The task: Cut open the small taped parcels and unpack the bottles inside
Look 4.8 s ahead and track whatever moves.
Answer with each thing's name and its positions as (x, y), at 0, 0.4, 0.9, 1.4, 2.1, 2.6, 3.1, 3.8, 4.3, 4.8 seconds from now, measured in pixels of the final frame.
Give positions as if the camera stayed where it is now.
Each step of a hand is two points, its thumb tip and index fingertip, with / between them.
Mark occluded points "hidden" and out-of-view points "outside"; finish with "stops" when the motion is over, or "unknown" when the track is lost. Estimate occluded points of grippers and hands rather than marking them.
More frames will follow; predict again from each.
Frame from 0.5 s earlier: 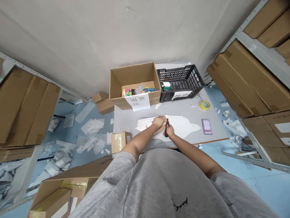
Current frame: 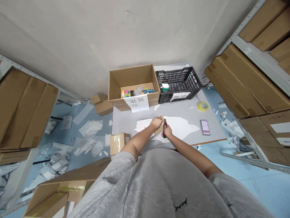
red and black utility knife: (165, 128) (166, 128) (169, 120) (168, 120) (172, 132) (173, 133) (175, 125) (177, 122) stops
left hand: (162, 121)/(161, 118) (162, 121)/(161, 120) (165, 129)/(163, 118) (166, 132)/(163, 125) (166, 132)/(164, 125) (166, 132)/(165, 125) (162, 131)/(159, 122) (152, 131)/(147, 124) (151, 127)/(145, 124) (157, 140)/(147, 128)
right hand: (165, 125)/(163, 125) (166, 126)/(164, 126) (164, 122)/(168, 121) (165, 121)/(167, 121) (171, 130)/(170, 125) (170, 130)/(170, 126) (175, 128)/(175, 122) (164, 129)/(163, 120) (165, 124)/(164, 123) (163, 135)/(164, 121)

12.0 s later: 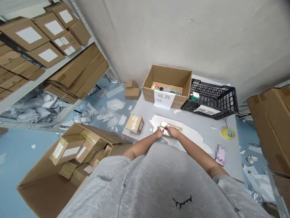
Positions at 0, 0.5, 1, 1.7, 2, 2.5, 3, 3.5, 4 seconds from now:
red and black utility knife: (167, 129) (167, 128) (169, 129) (188, 137) (189, 139) (184, 138) (185, 138) (185, 138) (179, 140)
right hand: (167, 130)/(166, 129) (167, 129)/(167, 129) (171, 132)/(169, 130) (187, 140)/(184, 138) (188, 140)/(187, 140) (179, 135)/(183, 135) (178, 135)/(183, 136) (180, 135)/(184, 136) (181, 136)/(179, 136)

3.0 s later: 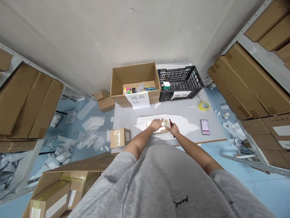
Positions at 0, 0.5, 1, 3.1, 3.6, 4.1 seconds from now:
red and black utility knife: (172, 127) (172, 128) (168, 132) (172, 124) (176, 132) (175, 131)
left hand: (164, 126)/(163, 119) (165, 128)/(167, 120) (166, 125)/(166, 119) (168, 133)/(165, 126) (169, 133)/(166, 127) (169, 133)/(168, 128)
right hand: (166, 127)/(170, 126) (167, 127)/(171, 126) (168, 127)/(167, 129) (167, 124)/(170, 124) (174, 129)/(172, 127) (172, 130)/(171, 127)

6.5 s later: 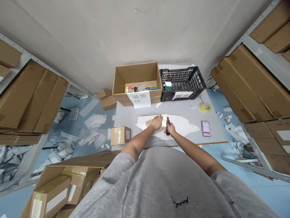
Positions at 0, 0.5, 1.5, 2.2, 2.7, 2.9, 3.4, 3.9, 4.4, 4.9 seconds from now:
red and black utility knife: (168, 127) (168, 127) (167, 127) (171, 118) (173, 123) (175, 126) (175, 127) (174, 127) (175, 121) (172, 119)
left hand: (161, 123)/(162, 117) (161, 121)/(164, 117) (163, 121)/(164, 117) (167, 130)/(165, 122) (169, 129)/(165, 123) (169, 129)/(166, 123) (169, 130)/(167, 124) (168, 129)/(166, 122) (160, 132)/(158, 119) (159, 128)/(156, 118)
right hand: (167, 123)/(167, 124) (167, 124)/(167, 126) (167, 123)/(165, 124) (166, 120)/(170, 120) (172, 121)/(171, 118) (172, 125)/(171, 121) (172, 126)/(171, 122) (173, 126)/(172, 122) (176, 125)/(175, 119) (171, 122)/(170, 117)

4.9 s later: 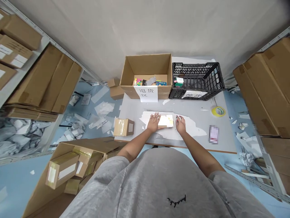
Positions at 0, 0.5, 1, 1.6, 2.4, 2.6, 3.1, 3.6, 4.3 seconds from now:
red and black utility knife: (178, 120) (180, 126) stops
left hand: (163, 127)/(161, 115) (158, 120)/(156, 114) (156, 124)/(156, 114) (152, 115)/(151, 113) (154, 115)/(153, 114) (155, 118)/(154, 114) (155, 121)/(155, 113) (150, 120)/(154, 115) (157, 125)/(155, 114)
right hand: (177, 122)/(176, 117) (168, 126)/(167, 125) (167, 129)/(168, 127) (170, 125)/(171, 118) (175, 124)/(173, 115) (175, 125)/(173, 116) (167, 126)/(167, 120) (167, 123)/(169, 119) (162, 126)/(164, 118)

